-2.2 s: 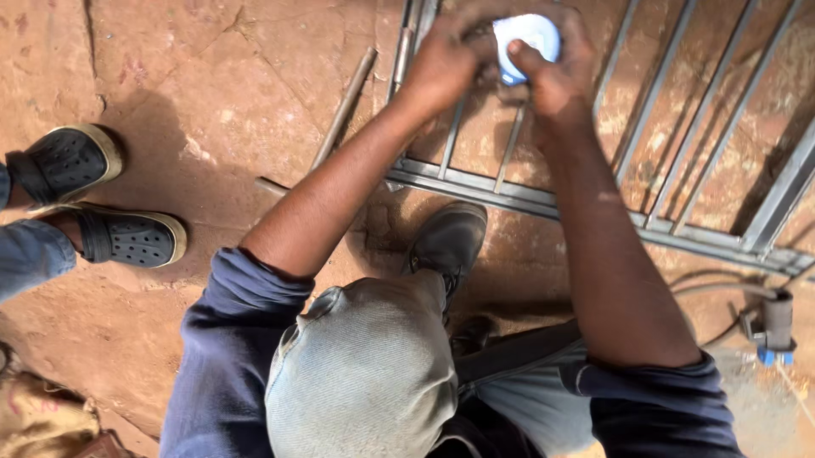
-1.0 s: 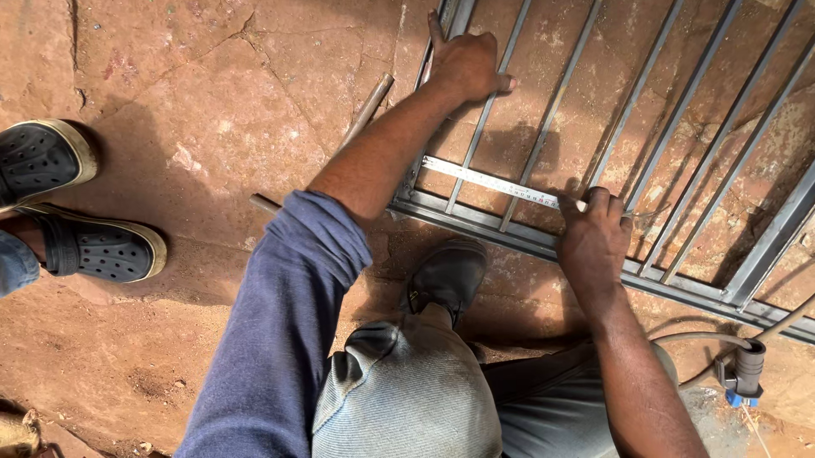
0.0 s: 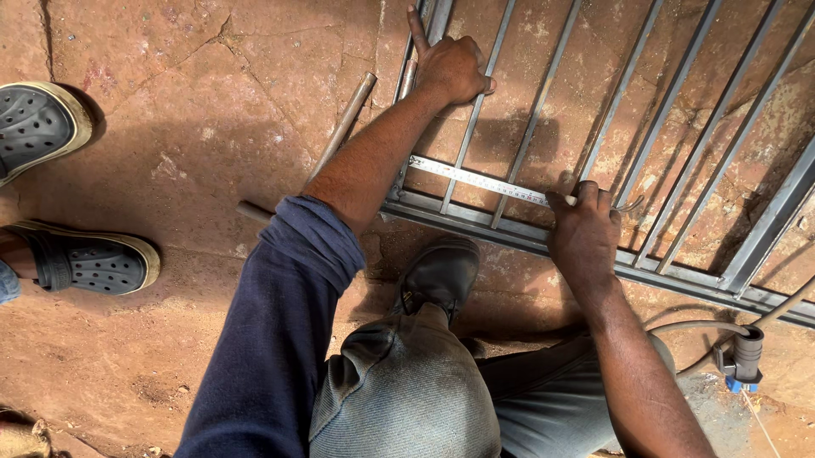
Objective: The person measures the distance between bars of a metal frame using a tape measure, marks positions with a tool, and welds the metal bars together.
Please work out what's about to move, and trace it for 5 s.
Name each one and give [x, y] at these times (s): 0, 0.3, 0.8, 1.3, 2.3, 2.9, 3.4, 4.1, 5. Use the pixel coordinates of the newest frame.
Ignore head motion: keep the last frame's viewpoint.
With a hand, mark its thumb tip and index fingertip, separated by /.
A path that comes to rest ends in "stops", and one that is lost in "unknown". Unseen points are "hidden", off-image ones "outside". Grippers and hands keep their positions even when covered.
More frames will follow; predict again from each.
blue tape measure: [577, 202] [577, 199] [575, 199] [575, 198] [573, 282] stops
blue and black welding electrode holder: [746, 361] [746, 361] [746, 361] [746, 361] [746, 361] [758, 368] [707, 321] [613, 235] [569, 252]
right hand: [567, 224]/[551, 196] [563, 220]/[548, 197] [560, 218]/[546, 196] [559, 216]/[545, 195] [814, 318]/[793, 302] [780, 334]/[764, 319] [780, 329]/[763, 292] [622, 294]/[624, 227] [585, 309]/[589, 242]

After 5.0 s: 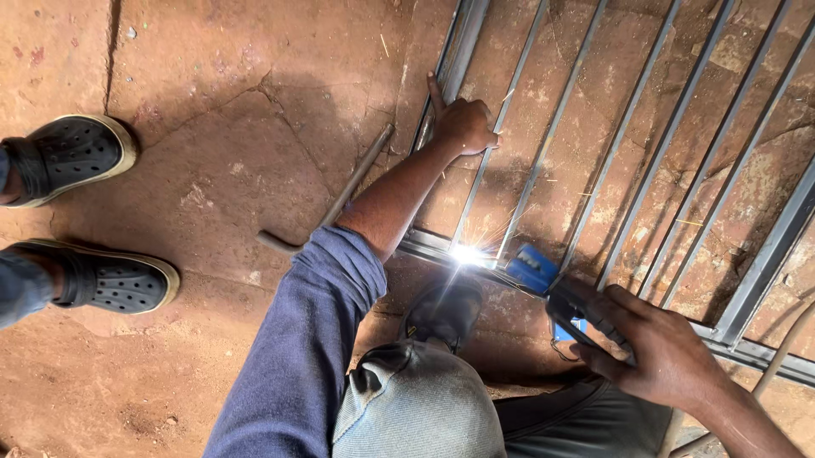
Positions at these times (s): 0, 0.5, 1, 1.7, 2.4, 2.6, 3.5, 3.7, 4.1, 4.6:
blue and black welding electrode holder: [567, 298] [573, 278] [560, 286] [562, 283] [564, 281] [569, 276] [568, 261] [571, 259] [597, 262] [799, 384]
left hand: [498, 140]/[481, 124] [503, 147]/[484, 141] [500, 148]/[484, 129] [503, 146]/[488, 132] [503, 145]/[487, 136] [503, 145]/[488, 136] [503, 144]/[488, 138] [502, 144]/[486, 138] [504, 141]/[487, 132] [531, 169]/[526, 143]
right hand: [582, 353]/[584, 289] [584, 338]/[586, 268] [567, 343]/[570, 276] [576, 342]/[577, 276] [577, 338]/[575, 270] [578, 330]/[570, 262] [581, 305]/[572, 245] [581, 301]/[571, 243] [632, 297]/[619, 257] outside

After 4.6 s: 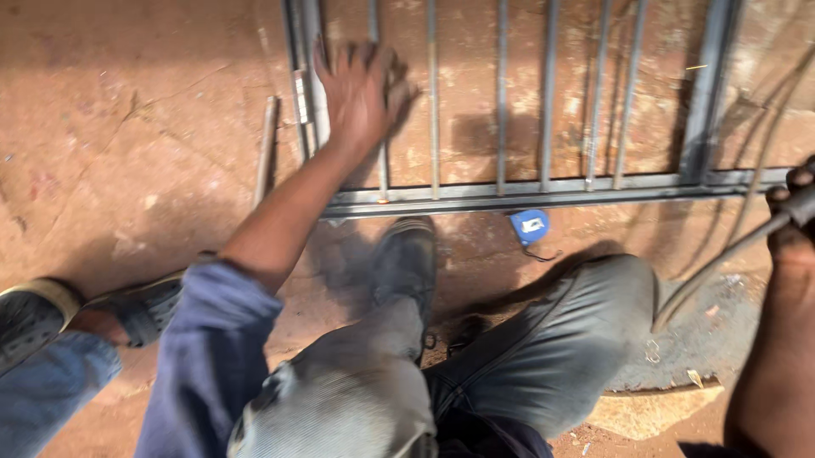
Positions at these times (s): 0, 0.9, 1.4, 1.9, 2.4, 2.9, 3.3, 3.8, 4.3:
blue tape measure: [530, 225] [530, 225] [530, 225] [531, 228] [546, 116] [664, 115] [645, 115] stops
blue and black welding electrode holder: [802, 204] [782, 123] [796, 130] stops
left hand: [411, 89]/[393, 63] [470, 344]/[494, 319] [536, 355]/[541, 341] [469, 125]/[486, 105] [509, 109]/[520, 86] [360, 145]/[329, 85] [374, 152]/[358, 100] [525, 176]/[521, 164] [522, 168]/[518, 158]
right hand: outside [747, 155]/[777, 128] [536, 232]/[545, 197] [530, 250]/[533, 203] [530, 127]/[546, 86] [641, 148]/[623, 112] [633, 147]/[615, 121] [634, 139]/[617, 120] [634, 132]/[616, 116]

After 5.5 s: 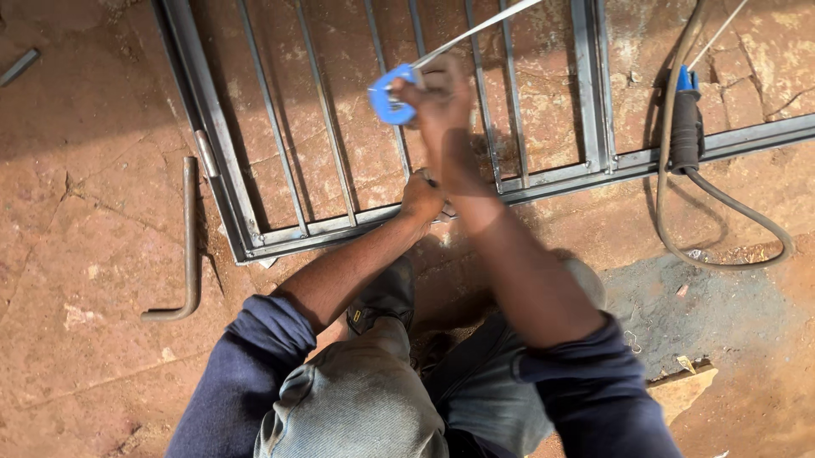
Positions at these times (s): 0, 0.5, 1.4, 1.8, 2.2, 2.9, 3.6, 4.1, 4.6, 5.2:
blue tape measure: [395, 95] [312, 148] [327, 152] [326, 148] [326, 149] [428, 123] [530, 96] [530, 100] [532, 101] [545, 120]
left hand: [446, 187]/[445, 181] [445, 184]/[444, 181] [448, 182]/[448, 182] [445, 180]/[447, 180] [446, 181]/[446, 180] [443, 184]/[445, 178] [446, 189]/[445, 180] [447, 188]/[446, 185] [446, 189]/[446, 185] [375, 144]/[374, 132]
right hand: [401, 91]/[418, 79] [319, 134]/[333, 137] [334, 137]/[348, 139] [334, 136]/[350, 136] [334, 133]/[339, 141] [418, 121]/[424, 86] [539, 113]/[521, 95] [533, 111]/[525, 100] [532, 119]/[521, 97] [535, 129]/[537, 113]

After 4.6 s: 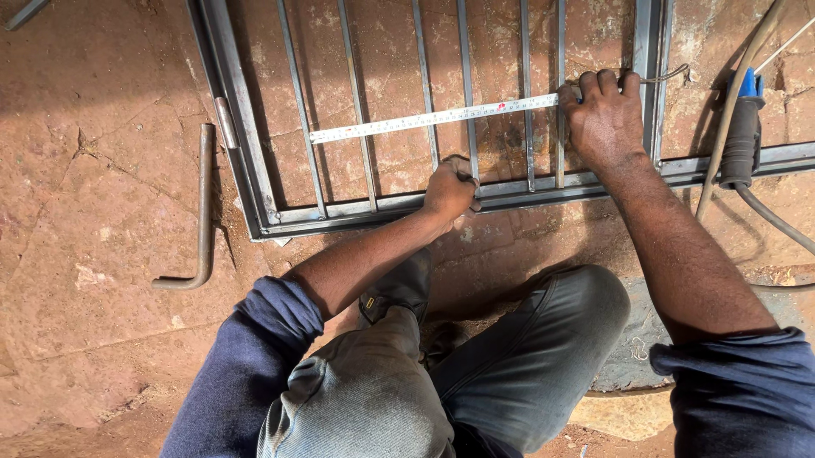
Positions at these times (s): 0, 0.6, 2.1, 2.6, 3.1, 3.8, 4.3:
blue tape measure: [585, 95] [594, 122] [530, 245] stops
blue and black welding electrode holder: [741, 127] [741, 127] [773, 97] [750, 110] [718, 128] [589, 175] [580, 176]
left hand: [476, 181]/[476, 177] [407, 131]/[407, 117] [461, 63]/[448, 54] [460, 67]/[453, 71] stops
right hand: [578, 113]/[570, 87] [584, 127]/[589, 109] [728, 132]/[795, 124] unknown

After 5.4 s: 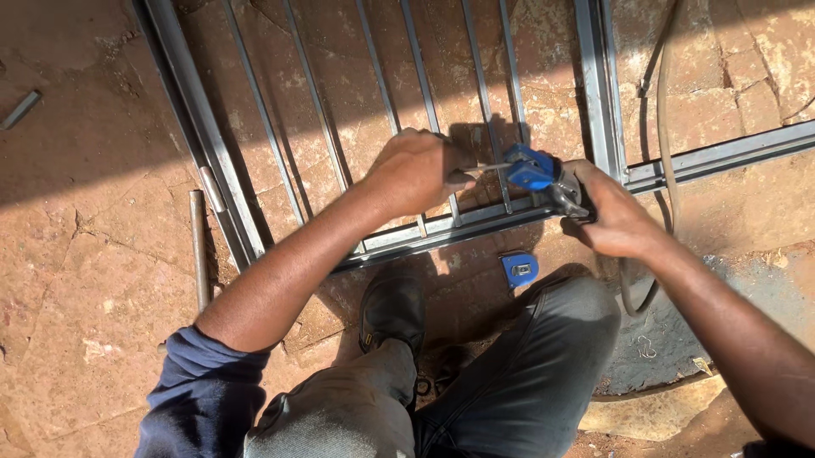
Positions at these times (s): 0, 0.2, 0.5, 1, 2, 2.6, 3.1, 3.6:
blue and black welding electrode holder: [550, 181] [540, 194] [544, 190] [567, 182] [540, 177] [526, 191] [524, 207] [527, 212]
left hand: [468, 190]/[460, 179] [478, 189]/[479, 184] [481, 177]/[488, 176] [447, 106]/[433, 104] [432, 125]/[429, 125] stops
right hand: [564, 227]/[562, 192] [532, 226]/[556, 205] [526, 221]/[539, 202] [562, 230]/[576, 171] [537, 215]/[547, 189] [540, 234]/[557, 200] [534, 249]/[538, 187] [540, 254]/[542, 192]

